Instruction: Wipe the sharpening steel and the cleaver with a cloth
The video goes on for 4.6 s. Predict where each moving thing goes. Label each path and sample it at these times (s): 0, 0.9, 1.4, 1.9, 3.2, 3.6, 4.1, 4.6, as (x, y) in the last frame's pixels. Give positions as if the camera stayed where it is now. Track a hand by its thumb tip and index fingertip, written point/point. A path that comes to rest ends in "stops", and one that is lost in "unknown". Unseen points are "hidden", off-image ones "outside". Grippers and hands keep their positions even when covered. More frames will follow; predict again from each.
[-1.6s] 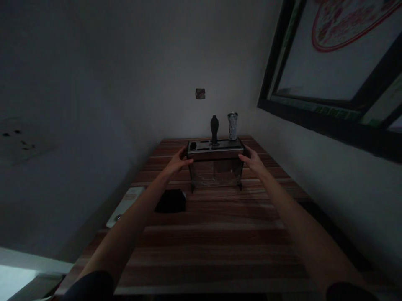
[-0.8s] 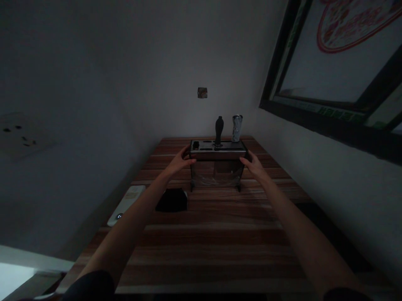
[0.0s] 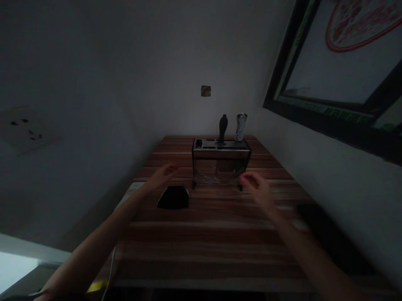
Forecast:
black and white cloth: (173, 198) (176, 200) (192, 204) (224, 203) (224, 198) stops
black-handled sharpening steel: (222, 140) (222, 140) (222, 140) (222, 140) (222, 140) (221, 131) (220, 122) (223, 130)
left hand: (178, 172)/(178, 168) (172, 199)/(174, 190) (189, 203)/(189, 197) (220, 193)/(218, 191) (219, 157)/(225, 154) (230, 135)/(233, 138) (227, 139)/(224, 146) (230, 115)/(227, 120)
right hand: (241, 178)/(240, 178) (183, 198)/(185, 192) (199, 199)/(201, 196) (228, 195)/(225, 191) (231, 190)/(226, 187) (231, 190)/(225, 190) stops

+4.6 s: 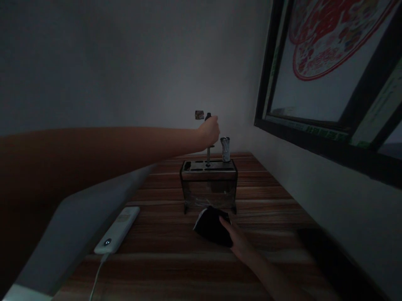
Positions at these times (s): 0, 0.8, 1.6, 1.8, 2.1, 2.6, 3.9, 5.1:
black and white cloth: (213, 226) (213, 225) (223, 217) (223, 215) (223, 215) (222, 215) (222, 215) (226, 214)
black-handled sharpening steel: (209, 152) (203, 105) (220, 196) (215, 196) (226, 213) (228, 213) (230, 212) (242, 207)
left hand: (215, 138)/(212, 143) (196, 81)/(181, 78) (216, 223)/(212, 226) (214, 224)/(210, 228) (216, 237)/(214, 240) (217, 237)/(216, 241) (217, 236)/(220, 234) (218, 239)/(221, 235)
right hand: (220, 217)/(217, 214) (220, 216)/(216, 213) (228, 210)/(223, 210) (231, 208)/(227, 206) (232, 208)/(229, 206) (231, 210)/(228, 208) (218, 225)/(222, 213) (218, 224)/(222, 214)

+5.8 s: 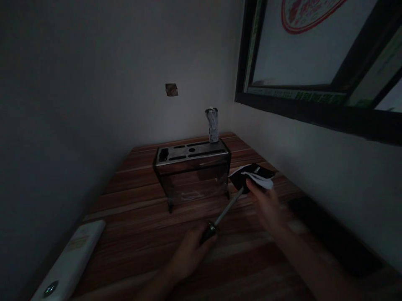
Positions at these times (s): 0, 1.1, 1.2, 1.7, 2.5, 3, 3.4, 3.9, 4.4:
black and white cloth: (252, 177) (222, 203) (219, 207) (220, 206) (245, 180) (265, 170) (240, 184) (220, 207) (220, 206)
black-handled sharpening steel: (229, 207) (232, 194) (231, 196) (232, 196) (226, 206) (229, 210) (225, 207) (233, 194) (233, 195)
left hand: (216, 236)/(216, 237) (214, 235)/(215, 233) (214, 234)/(216, 230) (215, 235)/(216, 229) (215, 234)/(214, 237) (216, 236)/(216, 239) (215, 235)/(215, 236) (215, 234)/(217, 227) (215, 235)/(217, 227)
right hand: (247, 180)/(250, 175) (214, 217)/(215, 206) (211, 223)/(211, 212) (212, 222)/(212, 211) (239, 186)/(241, 180) (257, 172)/(263, 168) (233, 190)/(235, 186) (211, 221)/(211, 210) (211, 221)/(212, 209)

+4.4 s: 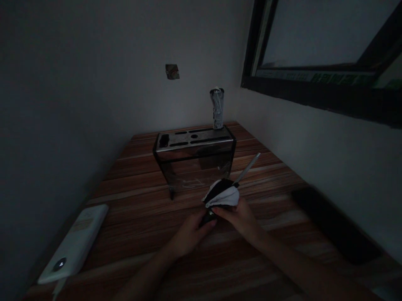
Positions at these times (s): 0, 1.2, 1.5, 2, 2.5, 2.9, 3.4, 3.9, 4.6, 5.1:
black and white cloth: (222, 194) (251, 168) (268, 161) (278, 160) (248, 171) (222, 196) (222, 192) (221, 193) (221, 198) (226, 191)
black-handled sharpening steel: (235, 184) (228, 196) (231, 197) (233, 199) (228, 197) (236, 183) (232, 182) (235, 180) (233, 189) (241, 179)
left hand: (215, 221)/(218, 214) (217, 221)/(216, 224) (217, 223)/(217, 224) (218, 225)/(218, 226) (217, 223)/(217, 224) (215, 222)/(219, 216) (215, 219)/(217, 217) (215, 219)/(216, 218) (216, 222)/(218, 215) (216, 221)/(217, 219)
right hand: (213, 209)/(214, 197) (243, 174)/(246, 167) (260, 163)/(264, 158) (270, 159)/(275, 156) (242, 174)/(244, 169) (213, 211)/(213, 200) (219, 203)/(218, 194) (221, 197)/(219, 191) (213, 211)/(216, 198) (218, 202)/(220, 190)

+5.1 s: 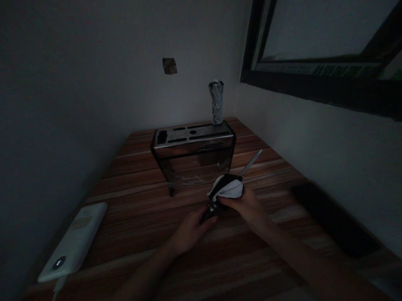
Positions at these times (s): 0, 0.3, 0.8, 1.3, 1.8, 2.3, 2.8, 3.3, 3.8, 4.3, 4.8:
black and white cloth: (226, 187) (243, 171) (273, 156) (242, 173) (222, 194) (223, 192) (238, 176) (269, 156) (263, 160) (222, 194) (222, 194)
black-handled sharpening steel: (241, 175) (227, 192) (231, 195) (226, 192) (237, 180) (238, 178) (225, 192) (232, 193) (230, 193) (235, 181) (236, 180)
right hand: (218, 198)/(220, 187) (237, 175)/(239, 168) (268, 155)/(271, 152) (236, 177)/(239, 170) (212, 207)/(213, 198) (215, 203)/(217, 192) (231, 181)/(232, 174) (264, 156)/(267, 153) (258, 160)/(259, 157) (212, 206)/(214, 196) (213, 207)/(216, 195)

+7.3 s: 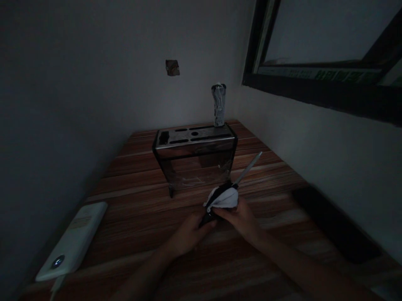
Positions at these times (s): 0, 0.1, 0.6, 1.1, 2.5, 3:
black and white cloth: (222, 196) (222, 196) (222, 195) (236, 179) (233, 183) (222, 196)
black-handled sharpening steel: (236, 183) (237, 183) (237, 182) (224, 196) (221, 200) (237, 183)
right hand: (213, 209)/(214, 199) (213, 209)/(215, 199) (214, 207)/(216, 197) (228, 186)/(230, 179) (224, 192)/(226, 184) (213, 208)/(215, 199)

